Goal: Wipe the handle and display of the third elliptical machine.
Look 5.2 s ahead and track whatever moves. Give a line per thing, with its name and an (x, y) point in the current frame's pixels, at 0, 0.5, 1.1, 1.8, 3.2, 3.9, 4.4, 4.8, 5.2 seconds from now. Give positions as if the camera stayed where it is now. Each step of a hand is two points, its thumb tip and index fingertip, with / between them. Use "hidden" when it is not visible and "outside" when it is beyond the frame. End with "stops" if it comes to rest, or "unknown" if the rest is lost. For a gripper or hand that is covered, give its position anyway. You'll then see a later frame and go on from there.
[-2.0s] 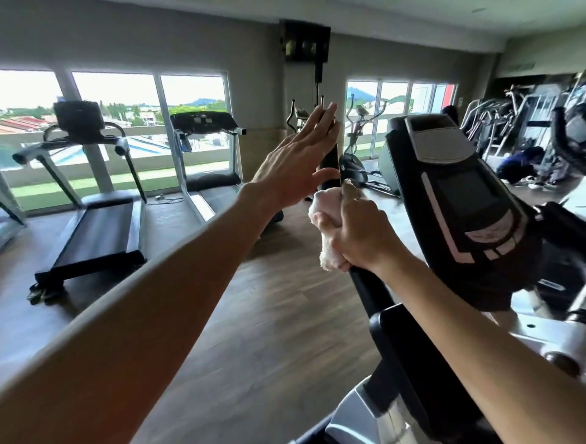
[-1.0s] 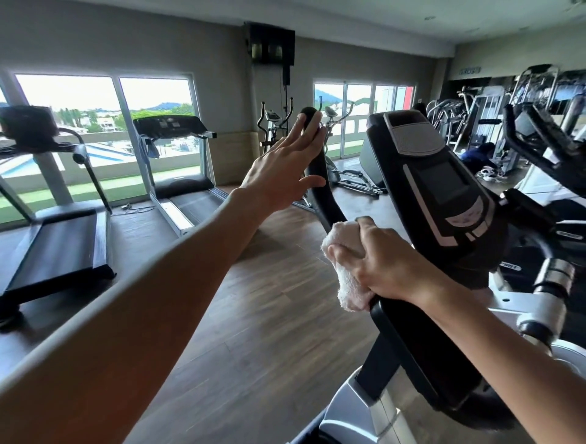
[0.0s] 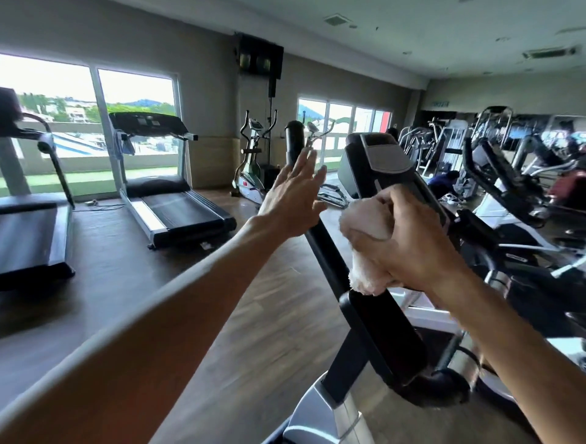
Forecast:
small white cleaning cloth: (366, 240) (364, 319) (378, 333) (369, 322) (380, 323) (420, 375) (426, 389) (440, 397) (437, 398)
left hand: (324, 203)/(322, 161) (336, 225)/(329, 199) (344, 248)/(322, 211) (338, 246)/(324, 210) (352, 260)/(343, 262) (390, 288)/(350, 255) (388, 290)/(348, 256) (389, 294)/(351, 258) (391, 294)/(356, 257)
right hand: (346, 232)/(372, 207) (358, 321)/(368, 270) (381, 329)/(376, 275) (371, 337)/(379, 279) (382, 336)/(379, 291) (434, 387)/(420, 354) (436, 407)/(421, 368) (440, 381)/(432, 365) (442, 371)/(426, 346)

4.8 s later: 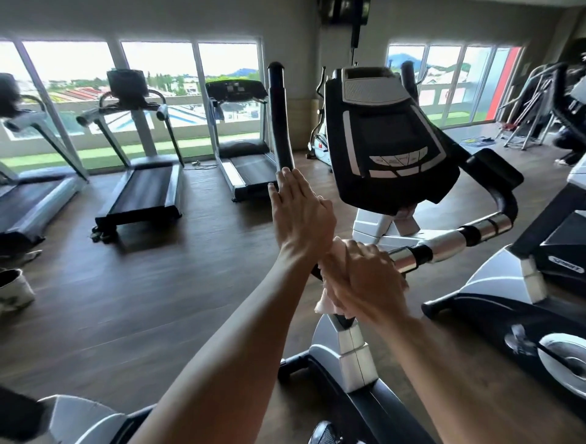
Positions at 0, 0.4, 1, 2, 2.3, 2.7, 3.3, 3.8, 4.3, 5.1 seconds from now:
small white cleaning cloth: (333, 273) (333, 275) (354, 268) (353, 270) (372, 260) (371, 260) (423, 239) (402, 232) (396, 233) (407, 226)
left hand: (316, 199)/(290, 170) (317, 199)/(293, 168) (319, 200)/(294, 171) (332, 203)/(298, 172) (332, 210)/(304, 177) (344, 227)/(314, 197) (397, 179)/(403, 144) (411, 167)/(403, 137) stops
right hand: (324, 255)/(343, 257) (334, 252)/(342, 243) (351, 253)/(347, 242) (351, 258)/(346, 242) (373, 242)/(371, 234) (370, 243)/(368, 232) (436, 236)/(442, 217) (411, 223)/(405, 223) (399, 230)/(404, 234) (406, 218)/(418, 215)

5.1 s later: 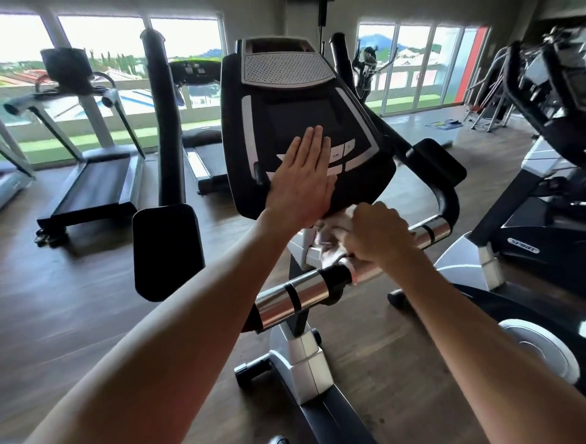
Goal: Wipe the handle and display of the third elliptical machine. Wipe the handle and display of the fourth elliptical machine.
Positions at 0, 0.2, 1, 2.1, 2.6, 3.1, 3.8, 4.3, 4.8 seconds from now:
small white cleaning cloth: (333, 236) (327, 242) (326, 253) (347, 245) (182, 246) outside (105, 160) (164, 123) (241, 114)
left hand: (332, 169)/(321, 133) (333, 169)/(322, 133) (335, 170)/(323, 133) (324, 188)/(325, 151) (114, 200)/(134, 184) outside (86, 175)/(92, 176) (163, 129)/(170, 130) (243, 121)/(249, 125)
right hand: (330, 228)/(346, 222) (333, 227)/(341, 224) (329, 247)/(327, 221) (337, 243)/(337, 233) (153, 244)/(173, 218) outside (96, 154)/(106, 152) (158, 118)/(168, 117) (237, 110)/(246, 109)

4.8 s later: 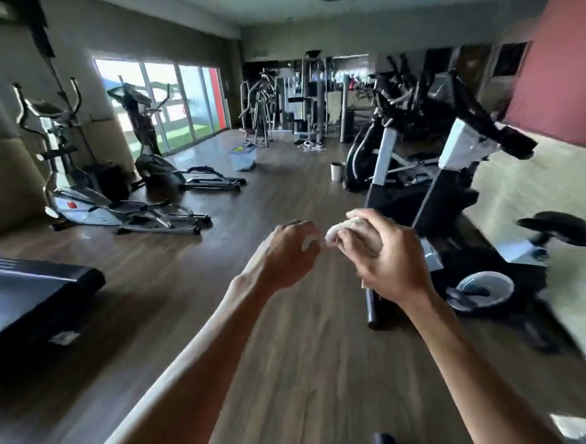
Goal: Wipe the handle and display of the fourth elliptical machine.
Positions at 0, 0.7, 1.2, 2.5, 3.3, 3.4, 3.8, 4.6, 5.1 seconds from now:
small white cleaning cloth: (357, 234) (383, 171) (448, 153) outside outside outside outside outside outside
left hand: (316, 244)/(320, 244) (365, 181)/(375, 184) (432, 163)/(447, 168) outside outside outside outside outside outside
right hand: (345, 230)/(350, 217) (375, 163)/(390, 160) (444, 145)/(456, 143) outside outside outside outside outside outside

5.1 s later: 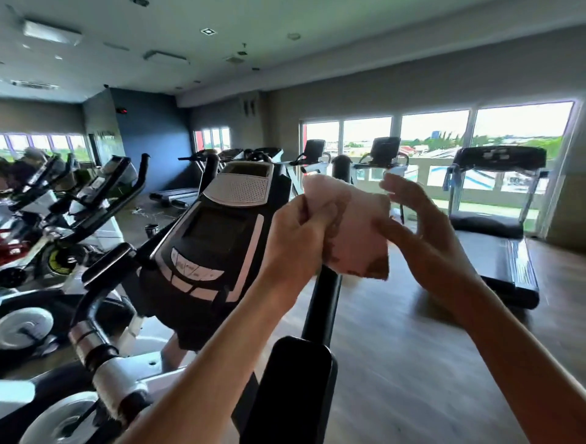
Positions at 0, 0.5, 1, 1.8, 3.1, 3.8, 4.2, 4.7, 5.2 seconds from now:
small white cleaning cloth: (351, 226) (350, 209) (343, 189) (342, 186) (341, 249) (343, 250) (309, 321) (289, 375) (289, 386)
left hand: (333, 205)/(343, 206) (340, 183)/(341, 194) (366, 176)/(311, 160) (359, 189)/(322, 175) (360, 251)/(319, 239) (358, 252)/(334, 237) (338, 324)/(297, 298) (314, 373)/(262, 326) (311, 387)/(259, 338)
right hand: (368, 221)/(374, 182) (352, 201)/(364, 185) (364, 159)/(351, 157) (352, 145)/(334, 158) (375, 246)/(335, 208) (368, 247)/(340, 211) (330, 301)/(313, 273) (327, 308)/(311, 275) (337, 329)/(309, 304)

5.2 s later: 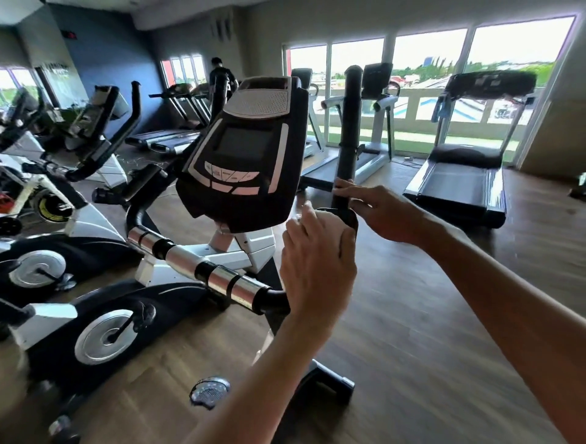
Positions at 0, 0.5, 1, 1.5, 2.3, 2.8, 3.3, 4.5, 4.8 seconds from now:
small white cleaning cloth: (330, 229) (340, 211) (337, 214) (328, 215) (274, 272) (296, 300) (277, 303) (243, 287) (232, 274)
left hand: (346, 225)/(304, 203) (357, 211)/(314, 180) (359, 211)/(313, 182) (348, 210)/(316, 198) (295, 271)/(285, 249) (301, 299)/(288, 279) (282, 298)/(277, 281) (246, 277)/(250, 270) (234, 268)/(234, 261)
right hand: (356, 201)/(334, 188) (371, 206)/(334, 191) (353, 201)/(336, 185) (353, 201)/(340, 185) (306, 232)/(301, 216) (309, 235)/(301, 216) (311, 247)/(309, 217) (270, 281)/(296, 239) (256, 311)/(263, 276)

